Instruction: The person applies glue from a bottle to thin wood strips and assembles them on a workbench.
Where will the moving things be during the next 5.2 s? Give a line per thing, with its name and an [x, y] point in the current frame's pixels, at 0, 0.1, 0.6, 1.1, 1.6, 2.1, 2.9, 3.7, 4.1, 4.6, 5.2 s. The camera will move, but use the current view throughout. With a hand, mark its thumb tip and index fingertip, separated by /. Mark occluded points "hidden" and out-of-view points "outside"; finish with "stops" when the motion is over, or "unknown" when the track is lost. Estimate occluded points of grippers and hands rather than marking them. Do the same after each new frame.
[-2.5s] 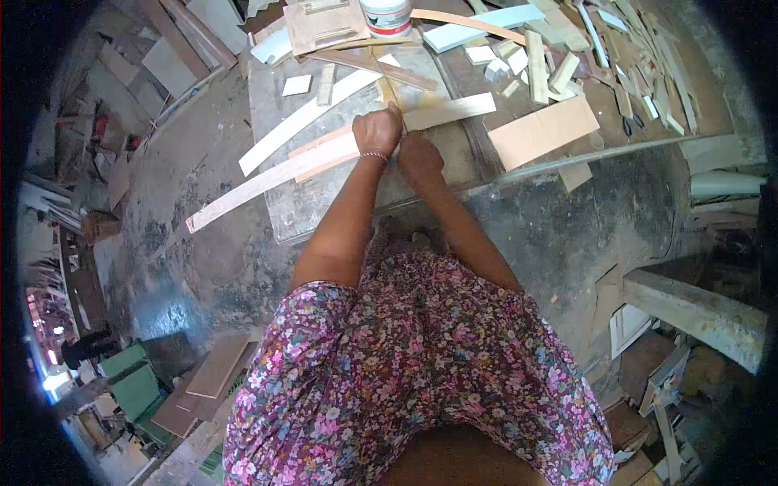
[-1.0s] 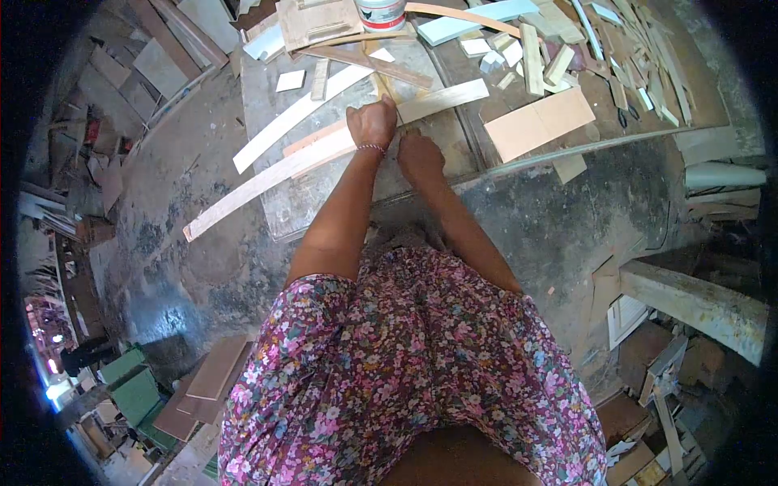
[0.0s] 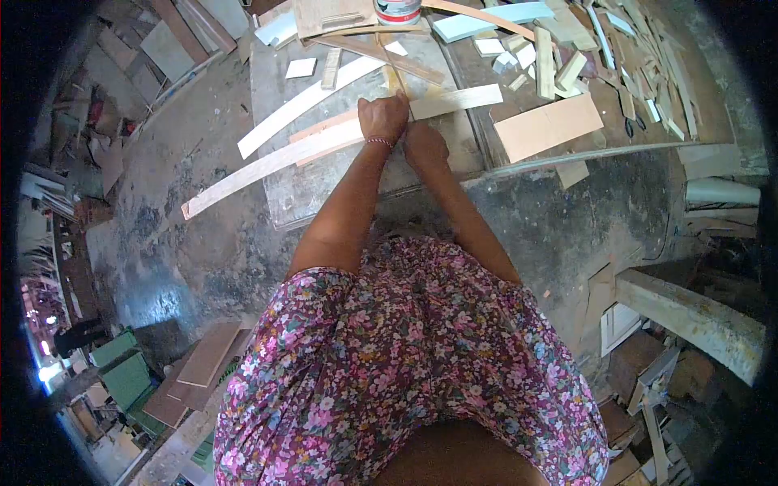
hand saw: [399, 85] [399, 84] [407, 104] [407, 100] [408, 102] [409, 101] [411, 102] [406, 97] [404, 85] [410, 97] [410, 99]
left hand: [401, 94]/[393, 113] [401, 93]/[394, 113] [404, 105]/[394, 110] [393, 118]/[393, 105] [404, 119]/[394, 117] stops
right hand: [409, 128]/[417, 137] [411, 127]/[420, 135] [421, 149]/[427, 155] [423, 151]/[430, 153] [429, 153]/[434, 153] [430, 151]/[436, 153] [430, 154]/[434, 155] [424, 145]/[429, 147] [412, 122]/[416, 128] [423, 140]/[427, 146] [427, 149]/[431, 152]

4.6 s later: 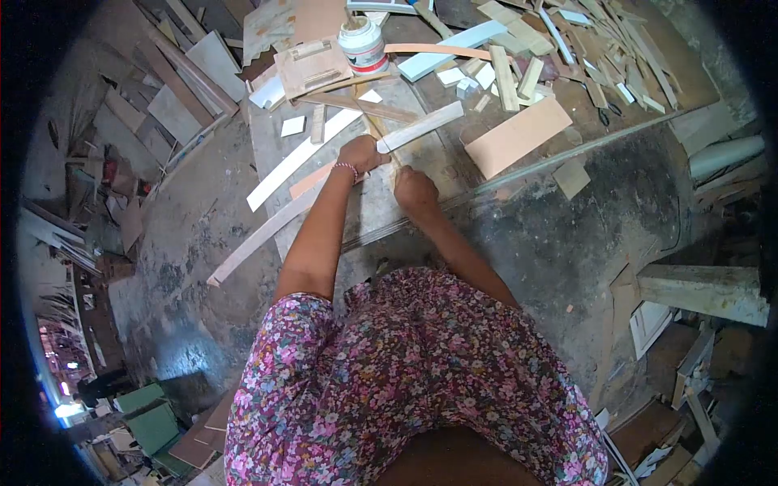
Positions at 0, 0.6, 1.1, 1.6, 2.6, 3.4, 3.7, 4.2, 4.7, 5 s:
hand saw: [383, 137] [382, 139] [382, 137] [373, 127] stops
left hand: [389, 159]/[374, 156] [389, 159]/[373, 154] [388, 158]/[374, 153] [389, 160]/[375, 156] [375, 127]/[369, 146] [374, 129]/[370, 149] [378, 148]/[370, 149] [374, 154]/[373, 142] [376, 152]/[374, 152] [380, 158]/[377, 155]
right hand: [401, 174]/[406, 178] [404, 181]/[410, 183] [400, 176]/[405, 180] [392, 161]/[398, 166] [387, 156]/[396, 163] [391, 163]/[397, 166] stops

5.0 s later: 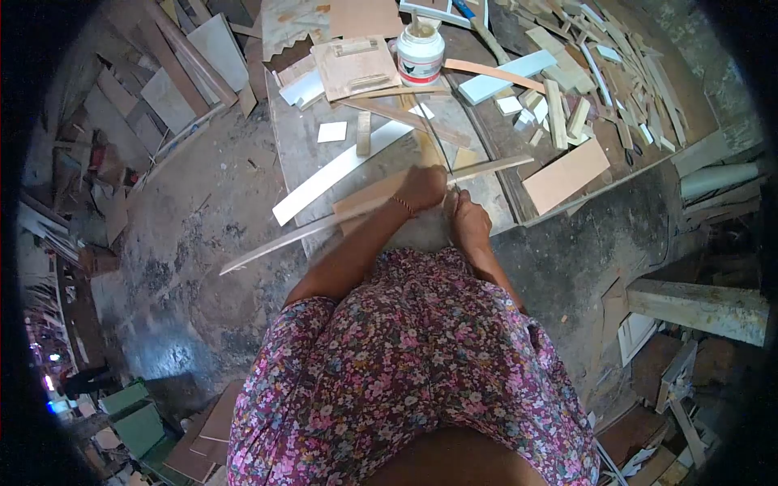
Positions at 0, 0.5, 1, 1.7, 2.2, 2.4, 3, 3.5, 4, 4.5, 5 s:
long thin wood strip: [374, 205] [380, 205] [382, 198] [380, 199] [380, 188] stops
hand saw: [442, 148] [439, 152] [443, 152] [442, 148] [439, 139] [439, 131] [439, 133] [440, 140] [438, 140] stops
left hand: [442, 185]/[437, 180] [441, 185]/[436, 182] [440, 180]/[434, 177] [452, 185]/[442, 181] [449, 178]/[439, 169] [450, 173]/[438, 168] [457, 164]/[439, 166] [441, 152]/[431, 158] [439, 150]/[430, 163] stops
right hand: [456, 195]/[461, 198] [461, 200]/[462, 201] [462, 202]/[466, 207] [462, 191]/[464, 197] [454, 183]/[457, 190] [452, 175]/[455, 184] [451, 177]/[455, 186] [451, 187]/[455, 194] [448, 183]/[453, 187] [453, 180]/[456, 187] [455, 186]/[456, 189]

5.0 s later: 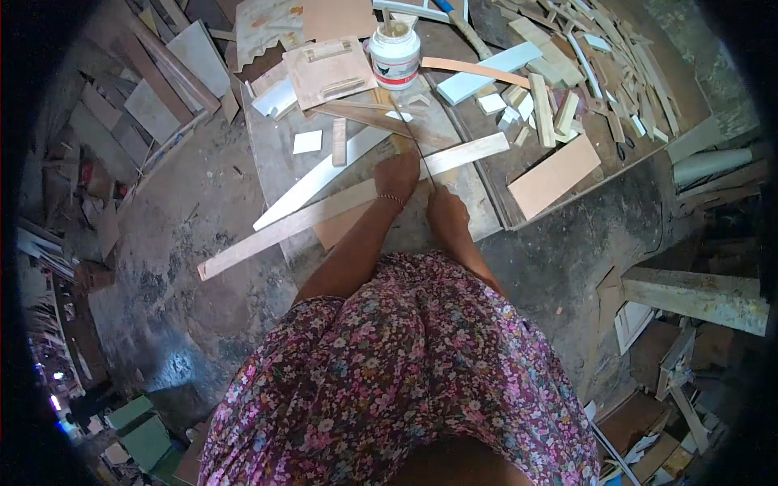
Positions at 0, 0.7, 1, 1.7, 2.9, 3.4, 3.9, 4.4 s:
long thin wood strip: [359, 194] [358, 195] [358, 196] [359, 197] [358, 196] [357, 195] [355, 202] [356, 213]
hand saw: [415, 140] [418, 149] [419, 152] [413, 138] [418, 148] [416, 138] [424, 158] [429, 164]
left hand: [414, 153]/[407, 169] [415, 156]/[408, 170] [411, 155]/[406, 167] [416, 160]/[408, 170] [415, 165]/[409, 171] [415, 165]/[408, 167] [419, 179]/[413, 171] [417, 183]/[416, 170]
right hand: [436, 194]/[438, 196] [435, 199]/[439, 200] [435, 197]/[439, 200] [429, 187]/[433, 188] [435, 195]/[441, 197] [431, 191]/[437, 194] [441, 212]/[446, 215] [448, 218]/[450, 222]

